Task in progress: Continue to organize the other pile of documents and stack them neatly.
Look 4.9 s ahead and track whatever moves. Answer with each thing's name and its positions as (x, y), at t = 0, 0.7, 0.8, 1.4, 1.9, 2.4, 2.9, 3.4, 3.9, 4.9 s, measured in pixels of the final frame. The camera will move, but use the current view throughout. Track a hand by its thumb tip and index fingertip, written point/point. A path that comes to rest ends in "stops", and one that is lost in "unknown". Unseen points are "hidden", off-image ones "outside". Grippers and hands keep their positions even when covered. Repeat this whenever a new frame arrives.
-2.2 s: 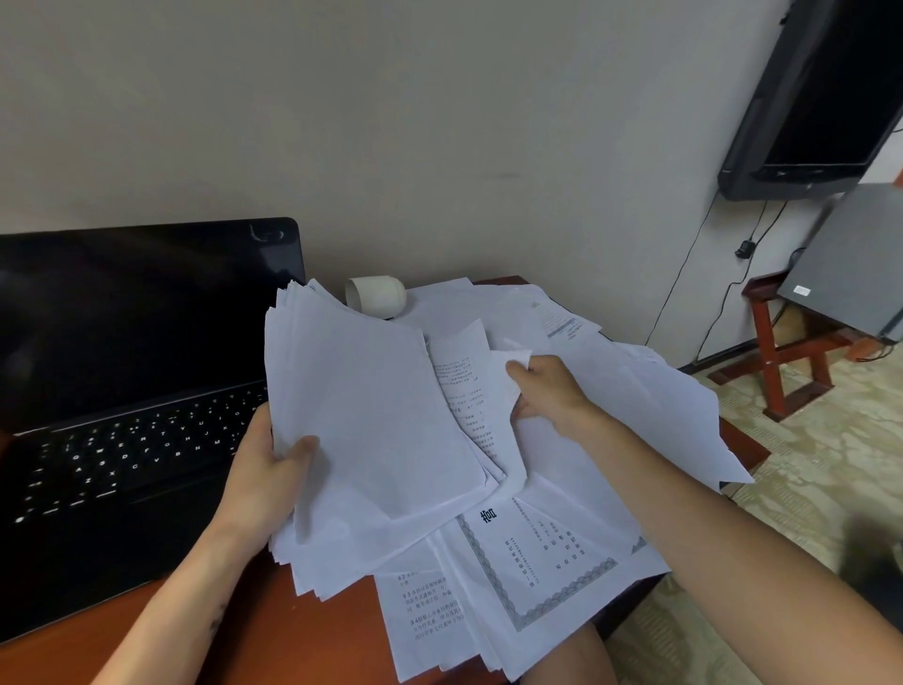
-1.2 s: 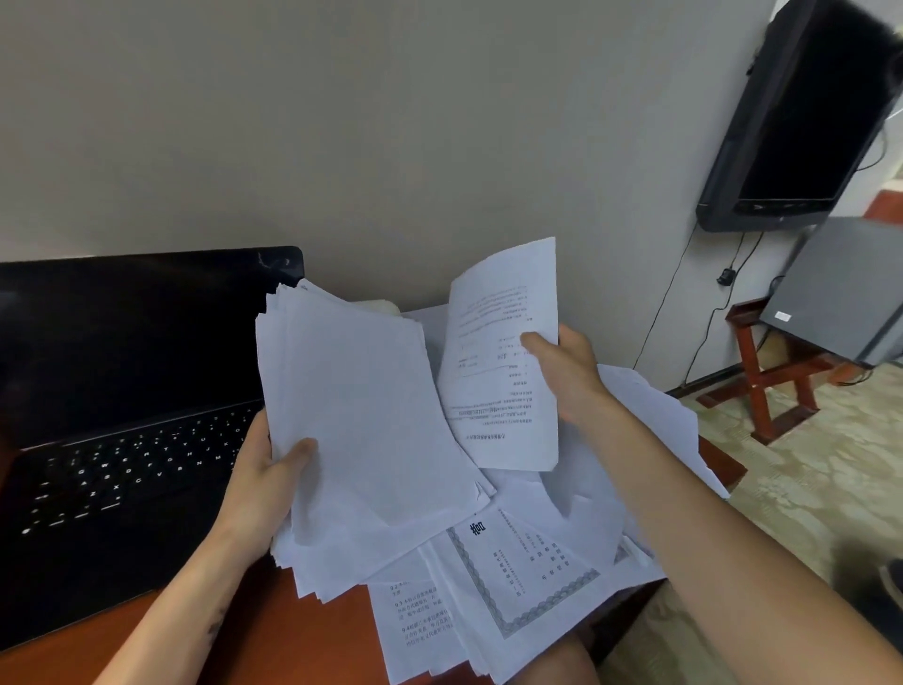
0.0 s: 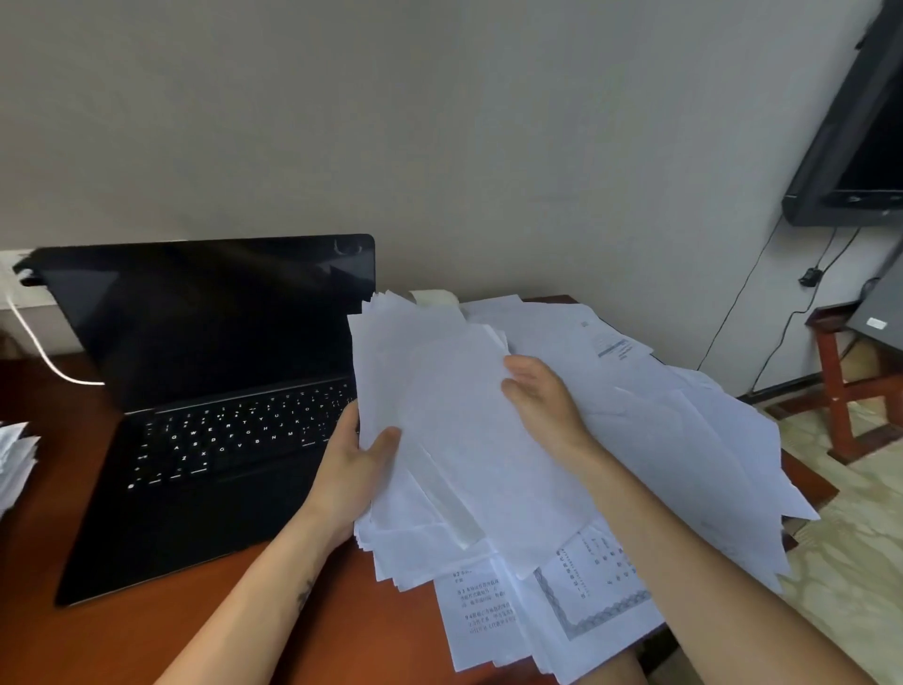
stack of white documents: (430, 445) (469, 458) (472, 464) (437, 443) (433, 441) (436, 440) (454, 479) (473, 484) (439, 459) (361, 547)
blank-backed white sheet: hidden hidden hidden (545, 362) (537, 363) (567, 375) (516, 436) (498, 441) (445, 444) hidden
creased white sheets: hidden hidden hidden (628, 474) (628, 474) (628, 474) (628, 474) (628, 474) (628, 474) (579, 484)
left hand: (397, 427)/(389, 399) (411, 438)/(409, 409) (408, 448)/(411, 415) (379, 435)/(377, 396) (374, 435)/(371, 397) (382, 436)/(376, 399) (415, 438)/(427, 427) (431, 438)/(420, 421) (393, 454)/(379, 407) (300, 554)/(272, 500)
right hand: (505, 386)/(500, 368) (555, 415)/(555, 426) (557, 418)/(554, 427) (567, 417)/(564, 383) (612, 429)/(571, 402) (656, 411)/(641, 395) (580, 511)/(550, 492) (587, 493)/(587, 458) (593, 493)/(584, 457) (513, 489)/(540, 438)

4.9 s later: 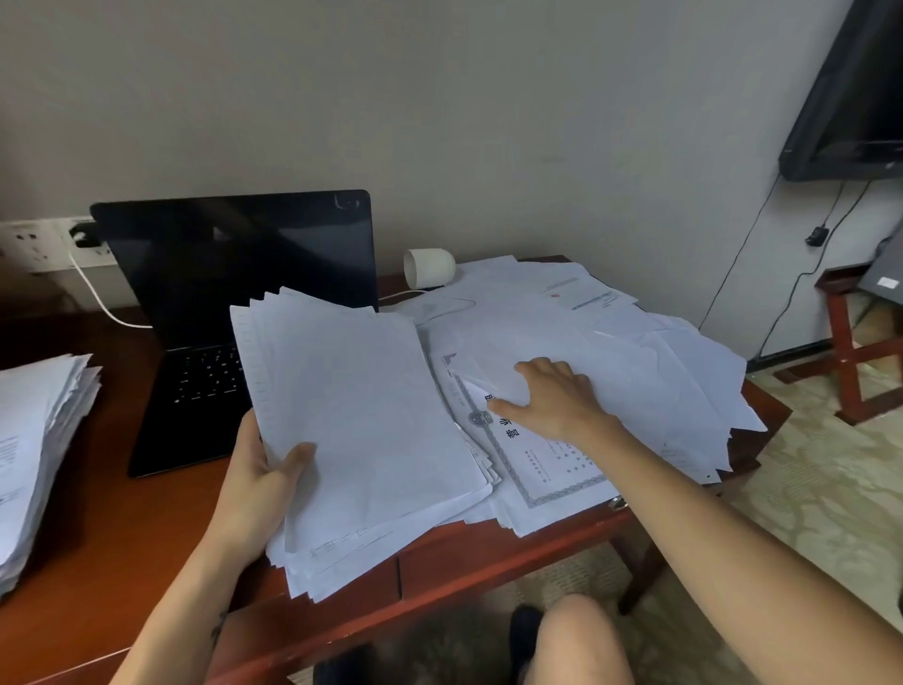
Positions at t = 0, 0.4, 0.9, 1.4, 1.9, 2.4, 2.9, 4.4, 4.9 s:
stack of white documents: (360, 438) (357, 434) (373, 446) (355, 471) (369, 465) (374, 461) (372, 454) (287, 327) (263, 360)
creased white sheets: (522, 364) (521, 343) (442, 360) (389, 456) (421, 465) (402, 470) (358, 462) hidden hidden
left hand: (311, 439)/(288, 398) (310, 440)/(285, 397) (318, 446)/(295, 408) (316, 447)/(297, 411) (318, 447)/(295, 413) (317, 449)/(294, 416) (311, 422)/(297, 415) (216, 388)/(182, 330) (159, 357)/(120, 336)
right hand: (491, 404)/(519, 367) (546, 376)/(524, 343) (485, 374)/(486, 331) (477, 397)/(441, 362) (554, 535)/(494, 477) (524, 490)/(504, 490) (406, 525)/(392, 496) (387, 377)/(381, 345) (367, 375)/(361, 336)

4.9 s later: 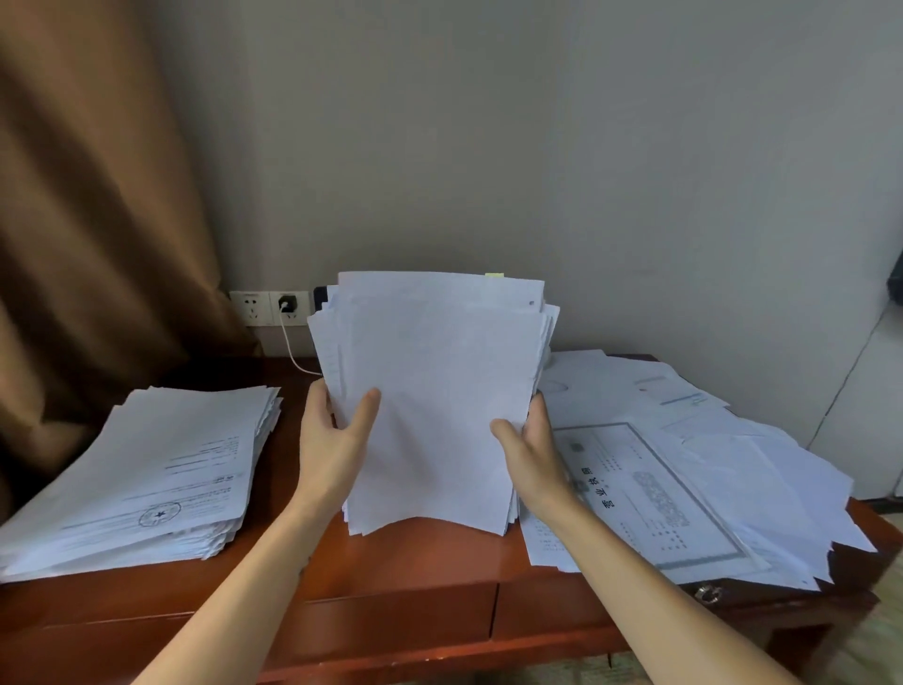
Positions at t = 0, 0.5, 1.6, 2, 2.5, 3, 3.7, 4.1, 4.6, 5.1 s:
stack of white documents: (430, 403) (436, 382) (442, 416) (442, 423) (492, 397) (527, 444) (474, 483) (466, 491) (471, 515) (481, 511)
bordered business license papers: (638, 497) (638, 497) (638, 497) (638, 497) (638, 497) (638, 497) (643, 493) (608, 473) (526, 468) (511, 485)
left hand: (374, 390)/(350, 374) (379, 367)/(361, 351) (466, 332)/(460, 275) (449, 343)/(464, 287) (439, 381)/(388, 343) (477, 447)/(486, 435) (439, 485)/(443, 467) (431, 492)/(436, 473) (438, 485)/(447, 484) (449, 486)/(451, 482)
right hand: (496, 425)/(497, 395) (503, 392)/(506, 359) (495, 412)/(500, 377) (494, 406)/(498, 381) (544, 393)/(549, 366) (590, 431)/(583, 413) (642, 586)/(626, 550) (665, 520)/(663, 547) (540, 525)/(538, 531) (558, 530)/(563, 494)

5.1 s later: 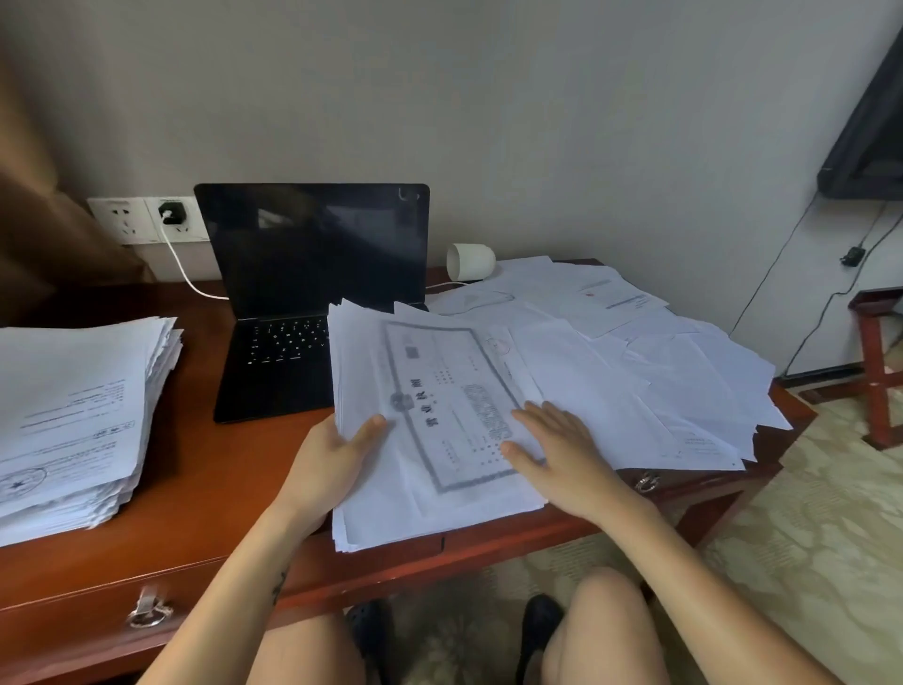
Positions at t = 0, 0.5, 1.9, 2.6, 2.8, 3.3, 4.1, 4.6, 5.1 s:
stack of white documents: (423, 435) (425, 428) (402, 436) (480, 337) (501, 336) (502, 351) (487, 348) (456, 336) (451, 334)
bordered business license papers: (454, 405) (435, 425) (400, 434) (509, 291) (534, 277) (542, 289) (528, 292) (491, 303) (489, 312)
form with red stamp: (595, 294) (595, 294) (595, 294) (595, 294) (595, 294) (594, 295) (583, 303) (592, 338) (626, 386)
left hand: (386, 413)/(389, 407) (378, 426)/(382, 416) (343, 421)/(343, 405) (428, 337)/(428, 298) (456, 333)/(454, 299) (454, 347)/(458, 311) (440, 342)/(442, 310) (413, 340)/(412, 305) (412, 338)/(409, 305)
right hand: (506, 444)/(511, 407) (510, 416)/(516, 390) (463, 403)/(461, 392) (567, 331)/(554, 321) (591, 310)/(597, 296) (599, 321)/(605, 313) (611, 315)/(611, 307) (637, 349)/(634, 337) (668, 386)/(698, 354)

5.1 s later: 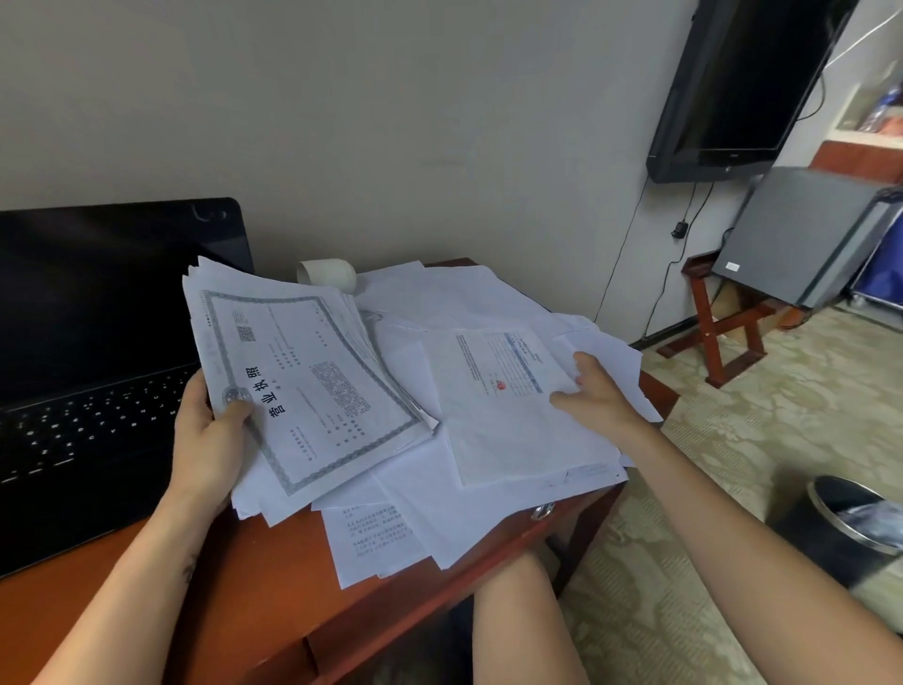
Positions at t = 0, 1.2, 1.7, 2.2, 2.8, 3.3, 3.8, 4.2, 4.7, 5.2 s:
stack of white documents: (299, 388) (245, 413) (259, 415) (317, 438) (273, 426) (269, 427) (262, 425) stops
bordered business license papers: (310, 386) (248, 417) (267, 411) (227, 397) hidden hidden hidden hidden hidden hidden
form with red stamp: (511, 403) (467, 426) (470, 354) (355, 420) (287, 420) (283, 419) (275, 419) (276, 415) stops
few plain white sheets: hidden hidden hidden (470, 371) (440, 399) (437, 401) (448, 403) (461, 421) (464, 413) (454, 385)
left hand: (243, 406)/(232, 361) (166, 441)/(156, 387) (183, 444)/(176, 398) (232, 437)/(234, 404) (210, 438)/(190, 395) (205, 435)/(181, 397) (198, 432)/(177, 395) stops
right hand: (550, 399)/(573, 358) (489, 411)/(493, 401) (512, 366)/(513, 359) (411, 392)/(405, 379) (415, 391)/(460, 341) (422, 382)/(459, 344) (453, 369)/(461, 350) (486, 395)/(502, 389) (473, 375)/(499, 364) (495, 368)/(490, 359)

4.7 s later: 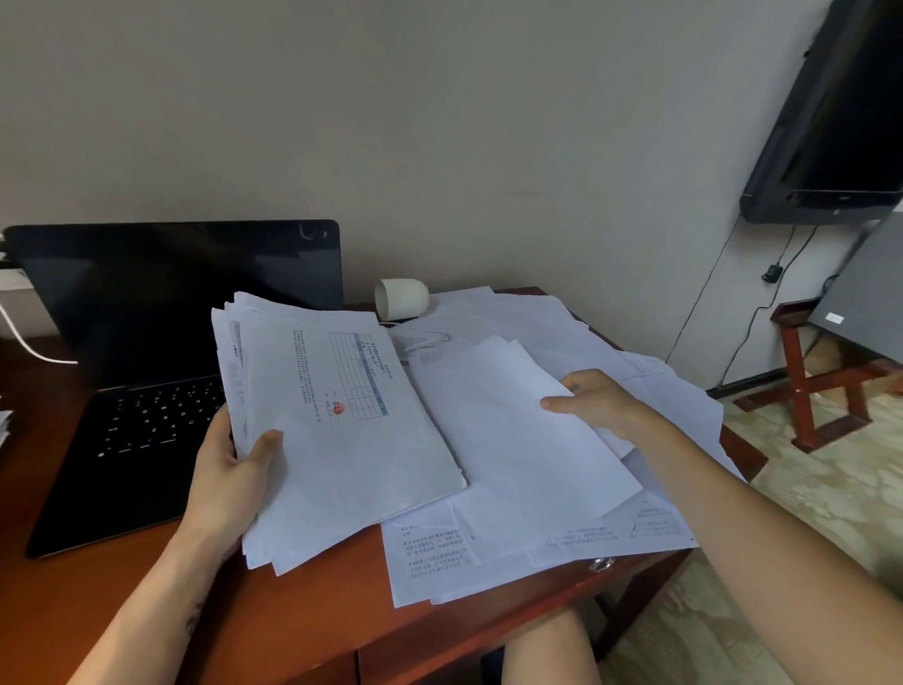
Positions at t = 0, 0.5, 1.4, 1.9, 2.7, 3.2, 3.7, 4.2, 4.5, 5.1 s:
stack of white documents: (332, 428) (332, 426) (363, 457) (371, 449) (370, 451) (368, 451) (362, 452) (363, 436) (379, 444) (381, 455)
few plain white sheets: (525, 445) (518, 415) (383, 442) (383, 443) (383, 441) (381, 443) hidden hidden hidden hidden
blank-backed white sheet: hidden hidden (514, 349) (505, 354) (500, 344) (482, 334) (402, 423) (401, 410) (412, 416) (391, 448)
left hand: (277, 427)/(263, 393) (278, 428)/(268, 392) (312, 427)/(308, 408) (314, 445)/(299, 405) (312, 447)/(299, 408) (311, 446)/(296, 410) (311, 444)/(295, 411) (307, 436)/(286, 397) (314, 437)/(298, 405) (313, 447)/(309, 412)
right hand: (539, 407)/(566, 399) (563, 403)/(557, 393) (449, 411)/(447, 412) (499, 384)/(497, 368) (561, 401)/(548, 380) (526, 364)/(519, 346) (445, 423)/(437, 421) (465, 396)/(486, 369) (508, 403)/(503, 401) (471, 418)/(485, 409)

